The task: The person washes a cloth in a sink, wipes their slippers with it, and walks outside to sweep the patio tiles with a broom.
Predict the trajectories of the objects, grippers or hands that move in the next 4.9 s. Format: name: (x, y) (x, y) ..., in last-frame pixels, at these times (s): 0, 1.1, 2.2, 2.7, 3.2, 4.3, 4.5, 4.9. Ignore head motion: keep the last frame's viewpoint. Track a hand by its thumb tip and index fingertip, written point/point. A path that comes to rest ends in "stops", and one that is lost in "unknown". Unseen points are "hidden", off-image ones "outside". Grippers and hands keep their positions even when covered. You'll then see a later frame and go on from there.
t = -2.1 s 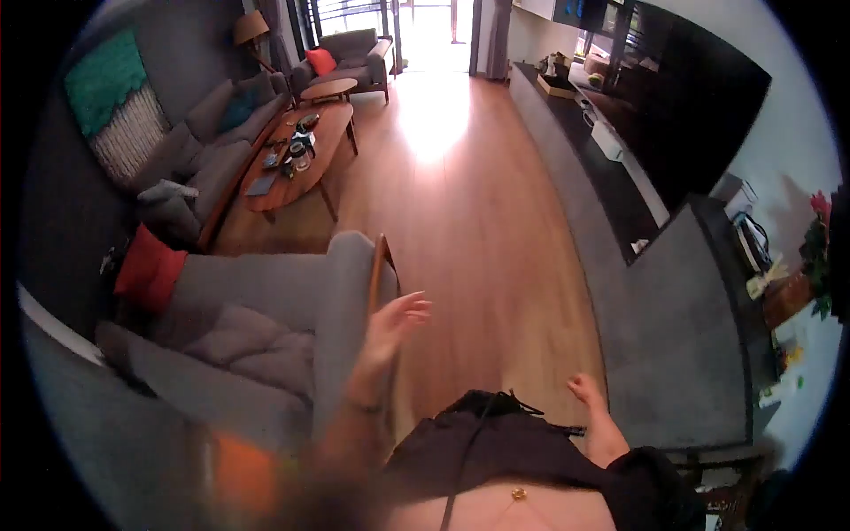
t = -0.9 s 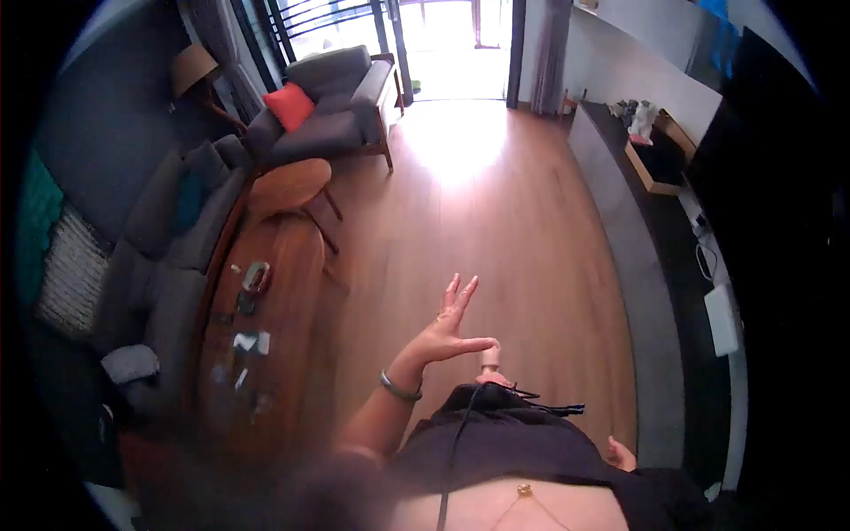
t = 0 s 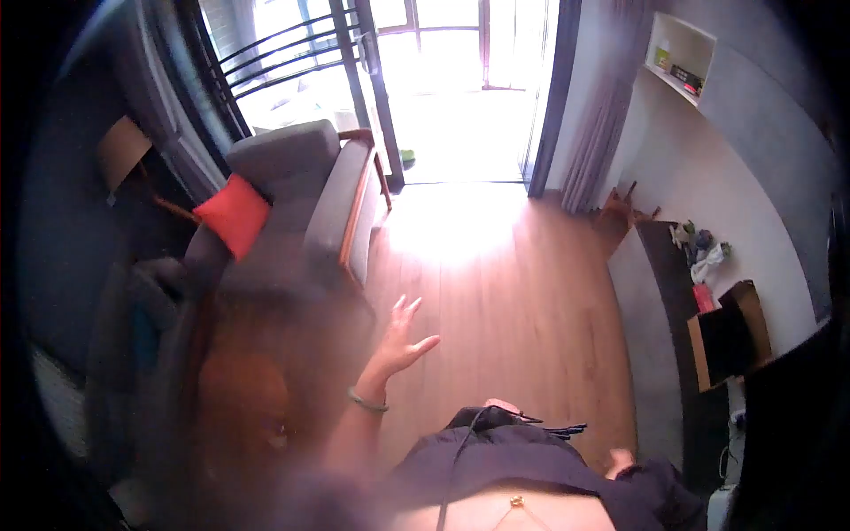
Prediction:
brown mesh curtain panel: hidden (506, 59) (506, 59) (506, 59) (501, 12) (489, 20) (478, 17) (503, 14)
brown mesh curtain panel: hidden (531, 59) (531, 59) (531, 59) (512, 7) (533, 18) stops
left hand: (436, 342)/(415, 304) (478, 57)/(480, 53) (480, 26)/(481, 28) (500, 21)/(500, 17) (511, 22)/(512, 21) (500, 43)/(500, 44) (496, 44)/(495, 45) (521, 33)/(520, 35)
right hand: (602, 440)/(605, 440) (481, 65)/(480, 66) (505, 38)/(506, 39) (507, 25)/(507, 24) (513, 24)/(513, 24) (527, 46)/(530, 49) (527, 41)/(528, 44) (538, 38)/(537, 38)

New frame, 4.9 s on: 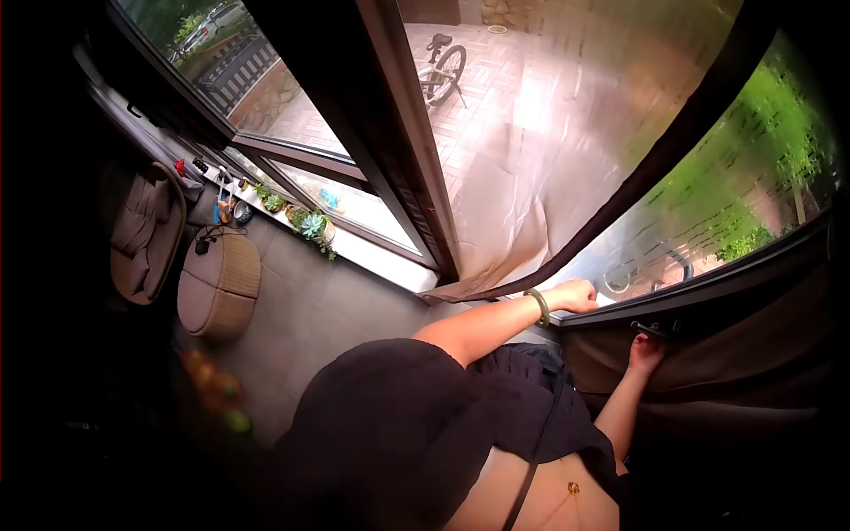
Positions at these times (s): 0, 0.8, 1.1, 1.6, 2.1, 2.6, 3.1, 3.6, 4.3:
dark-framed glass door: (611, 159) (626, 176) (640, 190) (638, 87) (591, 63) (559, 42) (554, 32) (521, 30) outside
left hand: (595, 308)/(587, 304) (666, 347)/(655, 336) (671, 338)/(661, 330) (689, 263)/(680, 255) (668, 163)/(661, 157) (621, 97)/(615, 94) (574, 59)/(564, 54) (535, 40)/(525, 37) (549, 20)/(549, 16)
right hand: (662, 338)/(661, 326) (654, 336)/(647, 331) (653, 342)/(646, 337) (644, 365)/(633, 357) (647, 357)/(635, 353) (640, 351)/(630, 352) (629, 271)/(619, 280) (646, 113)/(645, 115) (626, 111)/(627, 116)

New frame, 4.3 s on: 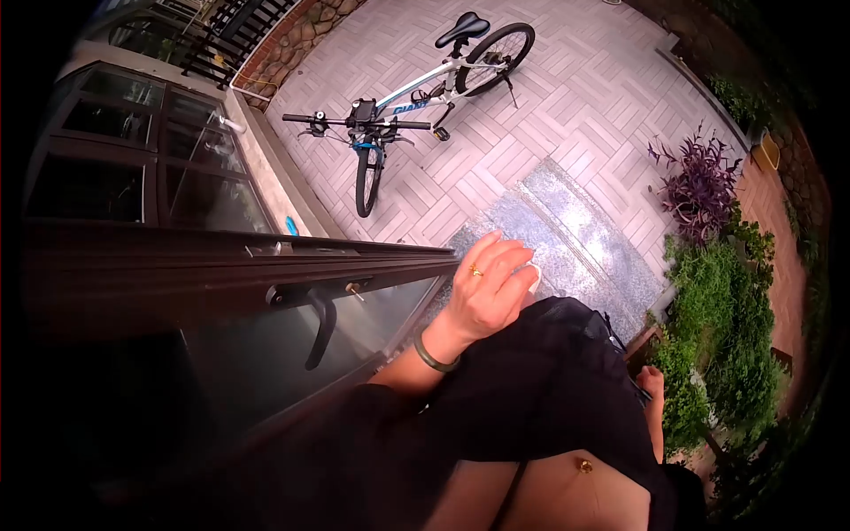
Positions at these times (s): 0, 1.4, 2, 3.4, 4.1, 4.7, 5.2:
left hand: (525, 272)/(526, 267) (619, 54)/(617, 42) (622, 35)/(615, 26) (771, 99)/(770, 97) (825, 205)/(826, 207) unknown
right hand: (643, 366)/(641, 368) (688, 221)/(686, 225) (717, 74)/(719, 74) (799, 165)/(800, 170) (814, 245)/(814, 250) (815, 304)/(814, 306) (809, 352)/(807, 353)

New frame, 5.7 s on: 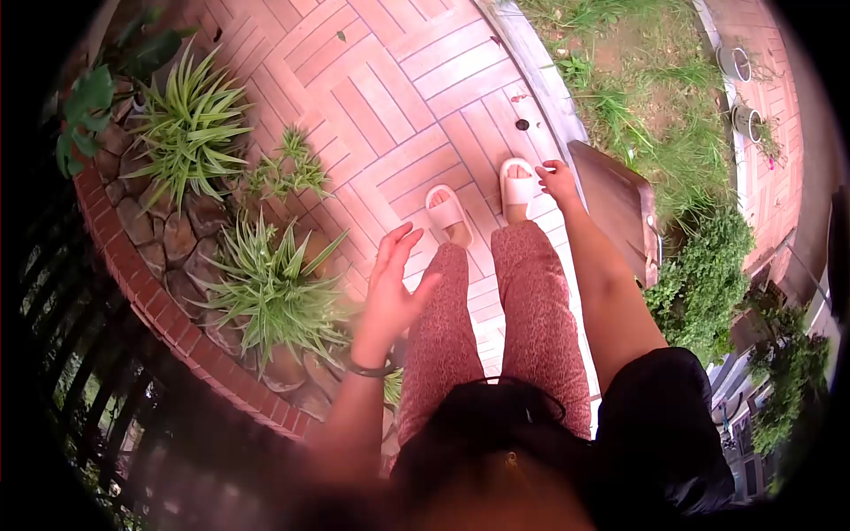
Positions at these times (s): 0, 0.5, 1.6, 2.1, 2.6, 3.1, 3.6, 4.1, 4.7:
small round dark object: (522, 125) (522, 122) (80, 76) (109, 109) (131, 91) hidden hidden hidden hidden
left hand: (438, 281)/(423, 241) (462, 193)/(453, 169) unknown
right hand: (534, 168)/(541, 167) (514, 124)/(530, 119) unknown

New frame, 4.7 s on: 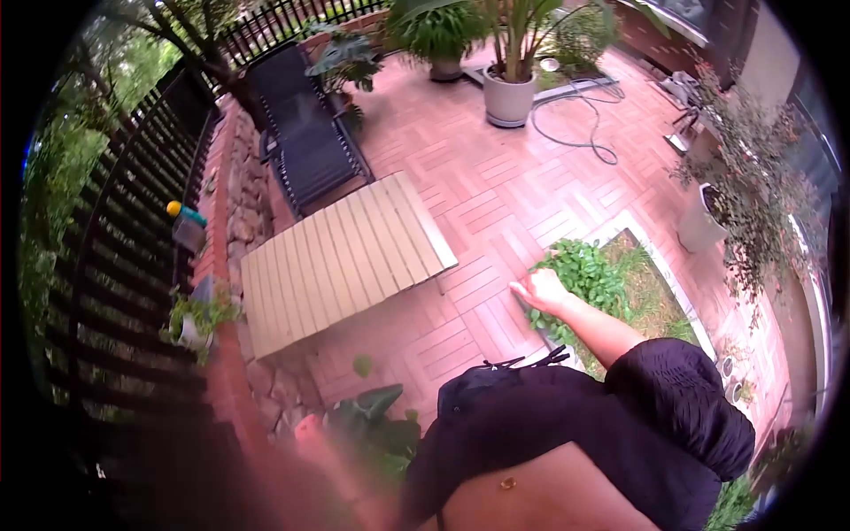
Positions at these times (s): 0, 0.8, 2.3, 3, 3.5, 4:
left hand: (308, 421)/(321, 424) (416, 130)/(412, 144) (598, 37)/(597, 33) (569, 41)/(560, 39) (512, 46)/(502, 46) (456, 32)/(449, 32)
right hand: (513, 287)/(532, 294) (613, 232)/(622, 243) (634, 106)/(637, 109) (615, 72)/(617, 72) (563, 60)/(564, 61) (454, 7)/(448, 7)

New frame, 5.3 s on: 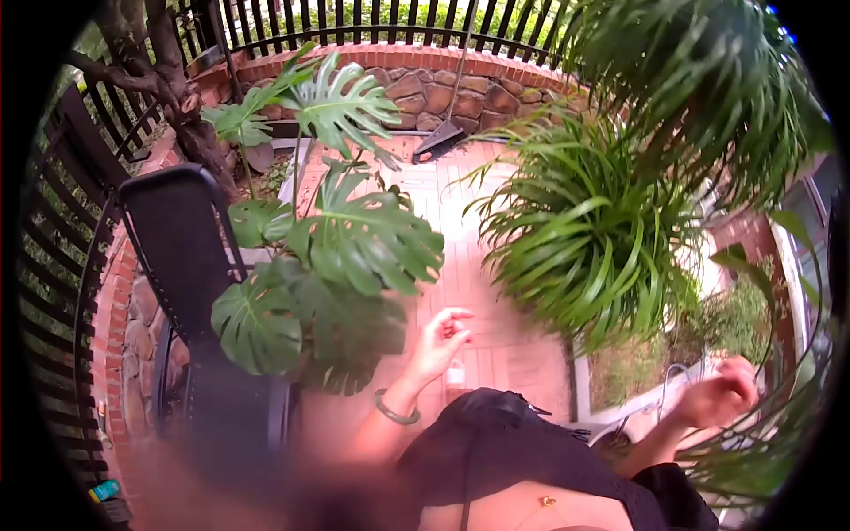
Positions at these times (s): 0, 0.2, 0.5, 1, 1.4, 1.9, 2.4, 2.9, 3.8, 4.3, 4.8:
broom with metal handle: (452, 113) (452, 113) (452, 113) (452, 113) (451, 72) (442, 53) (428, 25) (408, 36) (474, 243) outside hidden
left hand: (468, 334)/(469, 316) (431, 236)/(424, 215) (375, 141)/(360, 138) (353, 104)/(338, 107) (385, 52)/(377, 58) (400, 48)/(393, 54) (409, 43)/(404, 49) (427, 81)/(419, 86) (588, 415)/(580, 424) outside unknown
right hand: (733, 398)/(737, 375) (557, 158)/(557, 145) (470, 59)/(471, 60) (496, 29)/(498, 32) (464, 21)/(470, 24) (452, 23)/(456, 27) outside outside (414, 199)/(423, 201) outside unknown

